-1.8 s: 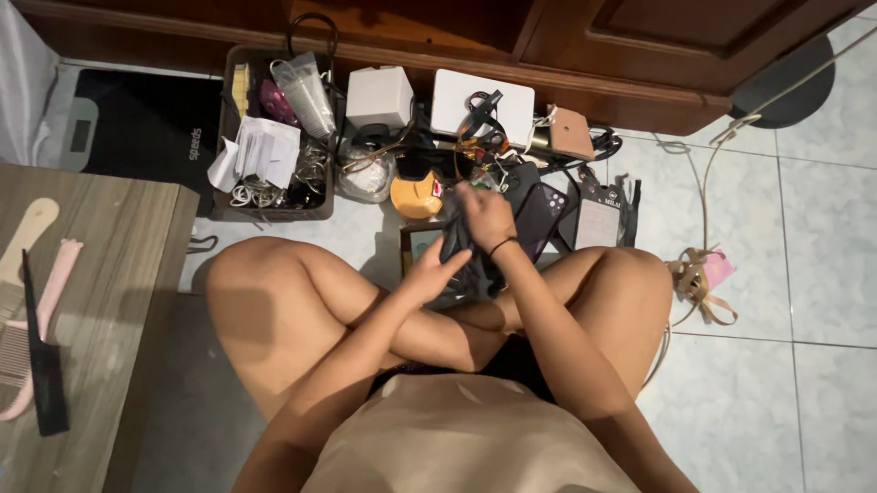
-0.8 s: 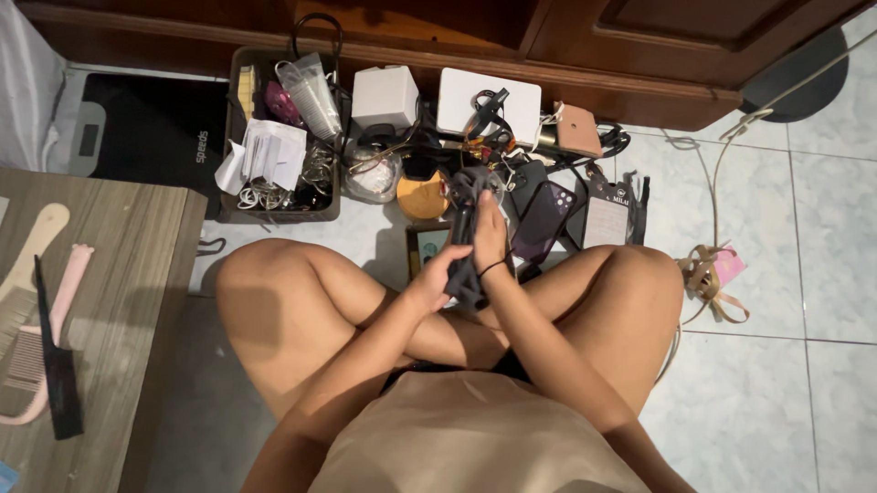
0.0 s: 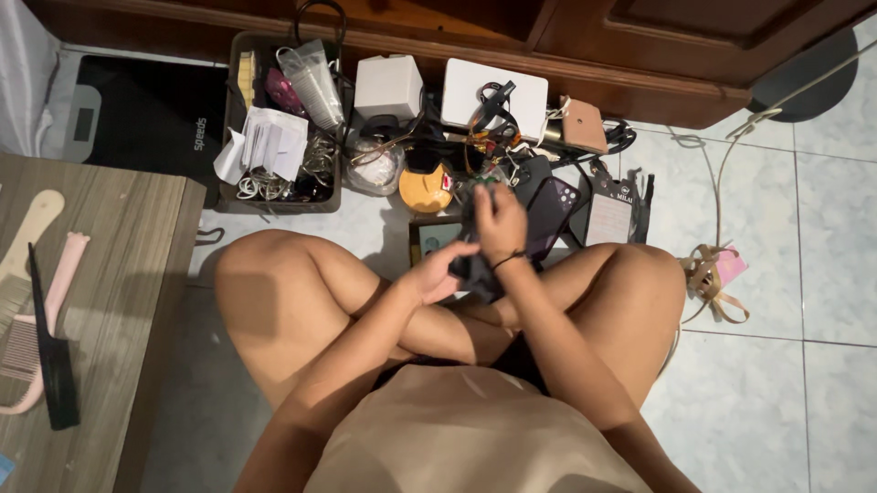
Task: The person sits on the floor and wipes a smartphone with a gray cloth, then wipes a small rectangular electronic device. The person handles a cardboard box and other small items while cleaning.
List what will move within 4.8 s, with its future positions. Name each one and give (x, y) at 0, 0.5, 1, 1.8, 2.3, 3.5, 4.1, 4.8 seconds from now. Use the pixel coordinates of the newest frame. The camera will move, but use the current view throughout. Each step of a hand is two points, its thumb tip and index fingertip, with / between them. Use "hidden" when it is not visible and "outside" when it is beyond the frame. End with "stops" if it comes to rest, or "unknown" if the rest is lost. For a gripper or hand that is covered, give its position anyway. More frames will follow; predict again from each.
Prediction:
gray cloth: (477, 260) (533, 334) (479, 326) stops
small black electronic device: (467, 246) (448, 226) (481, 250) (469, 278) (473, 262) (471, 244) (461, 249) (452, 263)
light blue small box: (438, 240) hidden hidden (442, 234) (444, 228) (449, 272) stops
left hand: (468, 243)/(487, 239) (437, 211)/(470, 200) (469, 226)/(467, 200) (434, 259)/(452, 222) (436, 275)/(457, 213) (450, 232)/(446, 238) (447, 226)/(442, 234) (449, 229)/(444, 231)
right hand: (480, 188)/(487, 195) (525, 272)/(509, 274) (477, 244)/(478, 233) (470, 265)/(467, 267) (483, 247)/(472, 246) (483, 247)/(485, 231) (484, 245)/(483, 227) (478, 262)/(476, 249)

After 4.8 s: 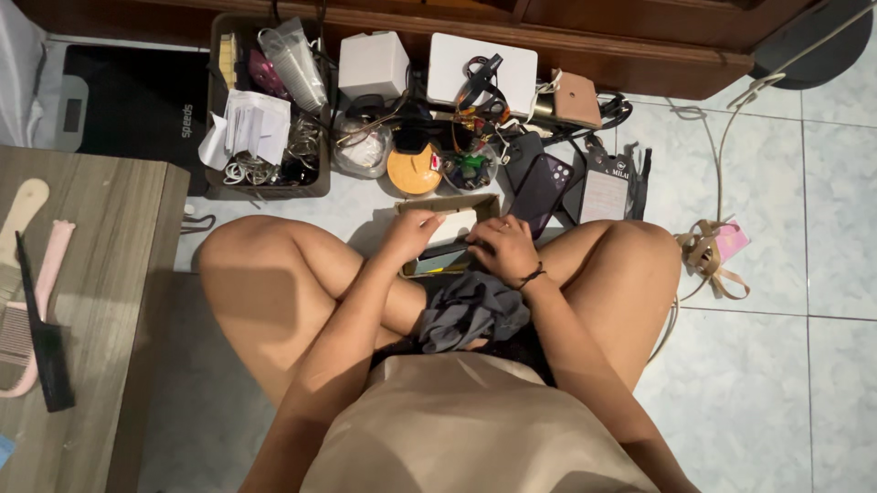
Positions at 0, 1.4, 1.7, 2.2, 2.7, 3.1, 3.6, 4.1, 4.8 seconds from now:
light blue small box: (441, 262) (464, 235) (465, 236) (457, 246) (467, 243) (469, 220) (435, 210) (434, 206) (441, 203)
left hand: (442, 217)/(438, 219) (454, 219)/(466, 201) (452, 218)/(466, 201) (456, 225)/(459, 213) (462, 225)/(466, 212) (454, 214)/(453, 196) (410, 189)/(408, 177) (423, 222)/(423, 199) (426, 223)/(421, 192)
right hand: (472, 249)/(469, 236) (484, 223)/(486, 192) (480, 223)/(483, 189) (470, 233)/(471, 197) (475, 223)/(475, 206) (493, 199)/(496, 190) (455, 219)/(452, 200) (463, 217)/(461, 197) (531, 197)/(571, 156)

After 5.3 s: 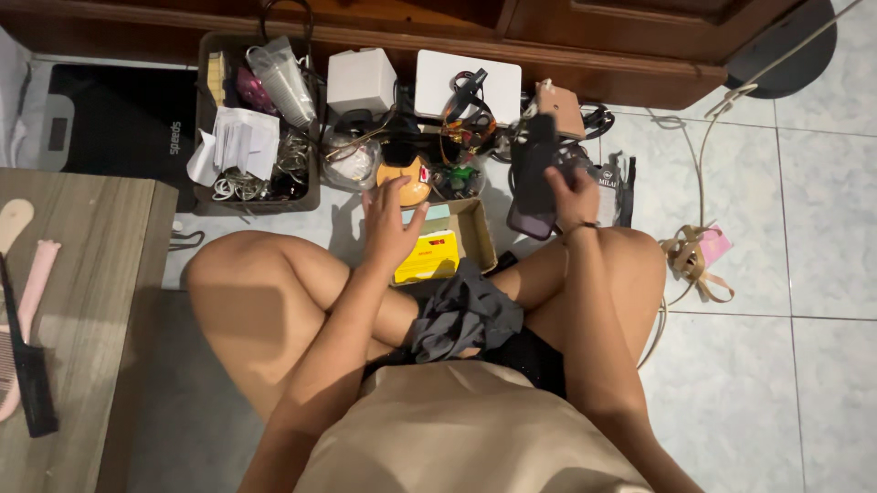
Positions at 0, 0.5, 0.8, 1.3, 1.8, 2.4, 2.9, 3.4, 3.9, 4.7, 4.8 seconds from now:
gray cloth: (463, 316) (463, 316) (463, 316) (450, 324) (375, 266) (427, 186) (416, 215) (448, 191) (498, 189) (525, 240) (506, 233)
black phone case: (539, 148) (432, 222) (413, 226) (416, 229) (420, 205) hidden hidden (447, 275) (441, 248) (465, 219) (443, 205)
translucent purple phone case: (536, 199) (505, 214) (504, 217) (489, 238) stops
left hand: (428, 208)/(408, 178) (417, 204)/(446, 193) (369, 191)/(439, 185) (381, 195)/(443, 192) (385, 196)/(431, 182) (426, 199)/(461, 195) (401, 190)/(441, 182) (441, 209)/(467, 200) (415, 197)/(473, 196) (445, 204)/(472, 190) (421, 192)/(451, 178)
right hand: (545, 174)/(550, 175) (521, 203)/(520, 198) (520, 192)/(524, 193) (472, 331)/(472, 318) (420, 275)/(422, 228) (469, 170)/(451, 119) (427, 278)/(423, 265) (484, 144)/(490, 142) (536, 200)/(545, 182) (469, 207)/(475, 201) (452, 248)/(457, 227)

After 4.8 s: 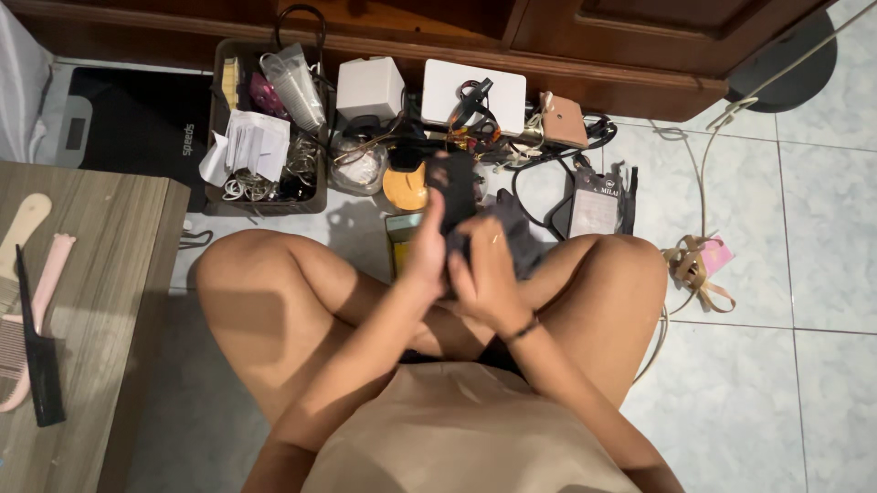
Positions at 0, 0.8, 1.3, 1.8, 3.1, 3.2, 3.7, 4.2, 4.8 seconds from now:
gray cloth: (513, 236) (461, 312) (459, 308) (467, 290) (508, 292) (508, 285) (530, 374) (496, 339) (496, 339)
black phone case: (452, 205) (452, 215) (457, 229) (442, 224) (467, 246) (472, 252) (408, 215) (427, 265) (457, 275)
left hand: (430, 194)/(460, 181) (423, 186)/(435, 171) (434, 215)/(480, 201) (421, 213)/(453, 187) (459, 235)/(459, 180) (461, 244)/(462, 185) (404, 198)/(386, 166) (412, 224)/(406, 205) (438, 289)/(433, 275)
right hand: (459, 249)/(464, 229) (501, 236)/(497, 224) (455, 256)/(462, 241) (451, 254)/(455, 243) (490, 228)/(487, 220) (500, 213)/(497, 202) (493, 335)/(486, 301) (461, 262)/(443, 248) (491, 227)/(509, 218)

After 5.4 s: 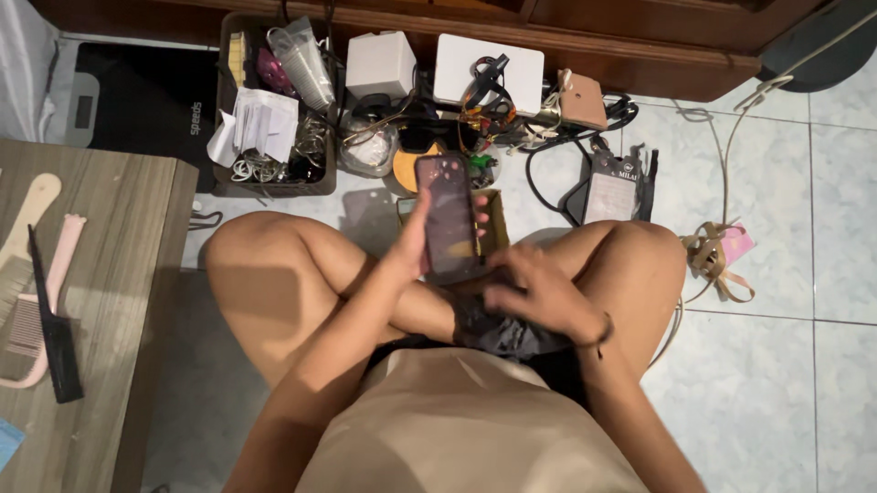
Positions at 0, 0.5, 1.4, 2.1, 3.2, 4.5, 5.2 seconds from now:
gray cloth: (504, 330) (497, 232) (459, 278) (475, 223) (472, 242) (509, 204) (468, 250)
translucent purple phone case: (447, 218) (453, 214) (471, 202) (494, 157) (485, 153) (491, 186) (448, 181)
left hand: (423, 187)/(474, 190) (471, 193)/(510, 203) (426, 173)/(452, 126) (450, 181)/(475, 133) (451, 182)/(475, 154) (448, 159)/(471, 107) (403, 142)/(424, 89)
right hand: (492, 301)/(490, 271) (516, 207)/(526, 182) (477, 264)/(479, 243) (475, 207)/(479, 180) (478, 178)/(486, 159) (517, 217)/(531, 191) (480, 244)/(475, 217)

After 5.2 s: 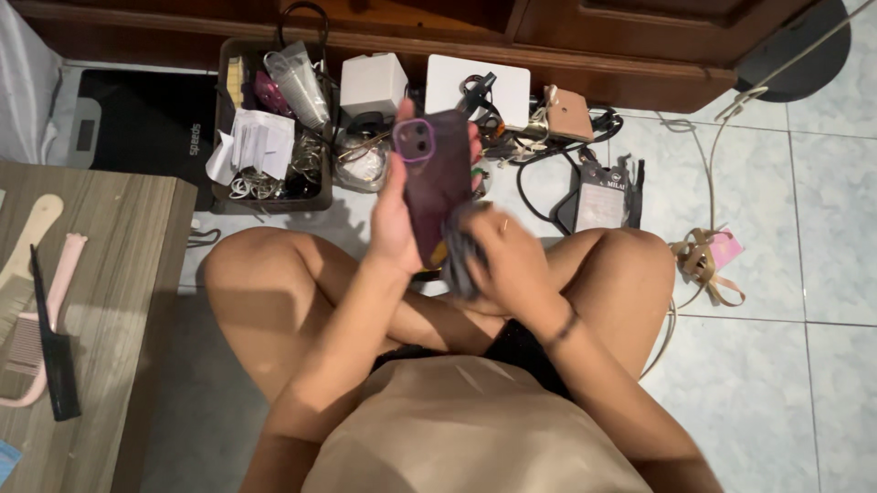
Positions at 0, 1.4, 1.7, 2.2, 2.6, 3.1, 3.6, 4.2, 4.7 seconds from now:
gray cloth: (463, 257) (463, 225) (474, 220) (482, 214) (529, 263) (492, 229) (486, 210) (470, 256) (463, 276)
translucent purple phone case: (436, 185) (462, 170) (467, 172) (462, 194) (483, 238) (474, 249) (482, 250) (470, 236) (449, 215)
left hand: (397, 153)/(417, 102) (422, 162)/(450, 118) (446, 179)/(466, 138) (442, 179)/(460, 141) (456, 175)/(475, 151) (486, 206)/(495, 162) (480, 210)/(474, 163) (433, 189)/(475, 152) (408, 171)/(450, 141)
right hand: (474, 250)/(469, 224) (479, 248)/(455, 207) (478, 210)/(487, 185) (489, 190)/(503, 171) (534, 201)/(499, 195) (494, 238)/(495, 202) (490, 222)/(491, 181) (474, 247)/(450, 203) (477, 277)/(442, 244)

